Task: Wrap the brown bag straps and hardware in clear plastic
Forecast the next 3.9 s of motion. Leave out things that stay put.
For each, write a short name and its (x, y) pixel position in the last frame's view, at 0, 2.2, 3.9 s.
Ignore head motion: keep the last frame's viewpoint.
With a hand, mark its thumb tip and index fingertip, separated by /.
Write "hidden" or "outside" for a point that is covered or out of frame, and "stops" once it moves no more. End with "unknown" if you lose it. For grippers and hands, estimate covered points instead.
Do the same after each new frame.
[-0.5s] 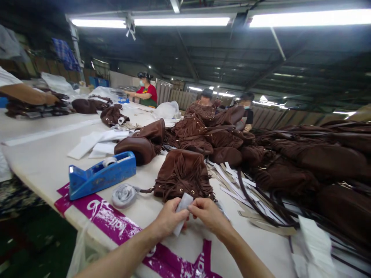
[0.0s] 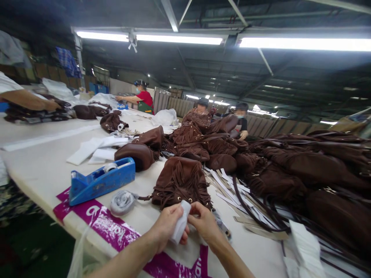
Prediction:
brown fringed bag: (181, 184) (123, 130) (123, 130)
brown fringed bag: (193, 153) (193, 153) (202, 191)
small white plastic wrap: (181, 222) (135, 123) (135, 123)
left hand: (186, 204)/(188, 211) (181, 171)/(185, 172) (191, 180)/(194, 173)
right hand: (186, 216)/(189, 215) (214, 180)/(211, 180) unknown

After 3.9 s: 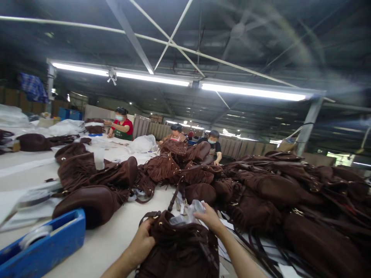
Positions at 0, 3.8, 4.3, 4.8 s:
brown fringed bag: (180, 249) (171, 242) (173, 241) (174, 236)

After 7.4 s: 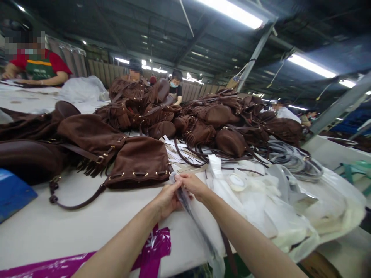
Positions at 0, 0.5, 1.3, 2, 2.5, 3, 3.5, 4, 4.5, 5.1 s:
brown fringed bag: (140, 162) (144, 163) (140, 167) (153, 155) (155, 172) (136, 154) (135, 155) (135, 159) (131, 158) (131, 157)
clear plastic strap sleeve: (194, 218) (200, 225) (206, 230) (238, 239) (253, 260) (207, 219) (206, 210) (157, 181) (130, 200) (132, 201)
left hand: (186, 181)/(188, 190) (191, 184)/(192, 187) (182, 175)/(182, 179) unknown
right hand: (172, 177)/(178, 184) (188, 216)/(187, 219) outside outside outside outside (232, 247)/(232, 252) (212, 227)/(217, 233) (201, 214)/(192, 200) (192, 207)/(186, 207)

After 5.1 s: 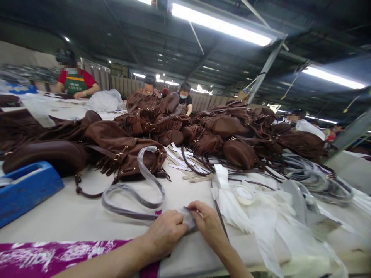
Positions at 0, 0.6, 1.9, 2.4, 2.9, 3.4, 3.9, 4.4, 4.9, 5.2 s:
clear plastic strap sleeve: (139, 199) (139, 196) (140, 197) (141, 199) (142, 203) (148, 204) (151, 208) (157, 204) (165, 202) (171, 196)
left hand: (179, 233)/(182, 235) (189, 229)/(187, 232) (186, 227)/(188, 227) (187, 228)/(188, 228) (189, 227)/(190, 228) (189, 222)/(190, 224) (187, 221)/(190, 223) (191, 225)/(194, 227) (191, 223)/(194, 223) (192, 222)/(192, 221)
right hand: (195, 213)/(189, 212) (197, 217)/(193, 226) (196, 225)/(194, 230) (195, 231)/(192, 229) (199, 229)/(197, 227) (200, 226)/(199, 224) (198, 225)/(197, 223) (200, 227)/(199, 226) (201, 228)/(200, 223) (201, 224)/(200, 220)

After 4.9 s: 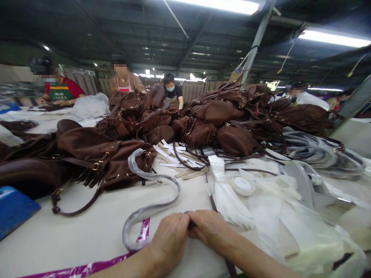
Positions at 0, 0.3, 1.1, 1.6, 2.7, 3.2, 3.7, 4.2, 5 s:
clear plastic strap sleeve: (152, 208) (159, 201) (170, 200) (175, 204) (180, 206) (182, 210) (181, 210) (182, 205) (185, 211)
left hand: (182, 229)/(186, 228) (184, 227)/(184, 226) (182, 232)/(182, 232) (183, 233)/(184, 234) (182, 245)/(192, 228) (178, 238)/(190, 226) (179, 237)/(186, 230) (188, 228)/(191, 229) (195, 243)/(193, 240)
right hand: (193, 233)/(193, 227) (193, 228)/(192, 223) (195, 234)/(193, 232) (196, 235)/(195, 230) (198, 233)/(194, 230) (200, 237)/(200, 237) (197, 241)/(197, 235) (199, 228)/(195, 224) (201, 241)/(201, 237)

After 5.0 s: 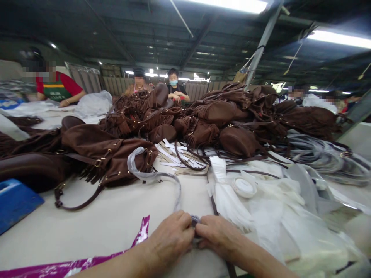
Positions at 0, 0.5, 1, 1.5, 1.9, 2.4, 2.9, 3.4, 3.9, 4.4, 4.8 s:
clear plastic strap sleeve: (185, 210) (190, 221) (187, 219) (184, 222) (185, 222) (188, 224) (188, 218) (188, 218) (187, 215) (184, 209) (183, 207)
left hand: (195, 242)/(193, 239) (196, 247)/(195, 240) (188, 239)/(193, 236) (188, 242)/(186, 242) (185, 241)/(184, 240) (183, 238)/(184, 236) (184, 232)/(184, 232) (184, 231)/(184, 231) (184, 230)/(184, 231) (183, 226)/(183, 227) (177, 221)/(176, 218)
right hand: (200, 241)/(200, 236) (205, 249)/(204, 245) (205, 239)/(200, 233) (201, 239)/(198, 239) (199, 235)/(197, 236) (203, 239)/(198, 237) (201, 234)/(197, 233) (203, 231)/(198, 233) (199, 228)/(198, 228) (198, 223)/(192, 223) (194, 217)/(192, 218)

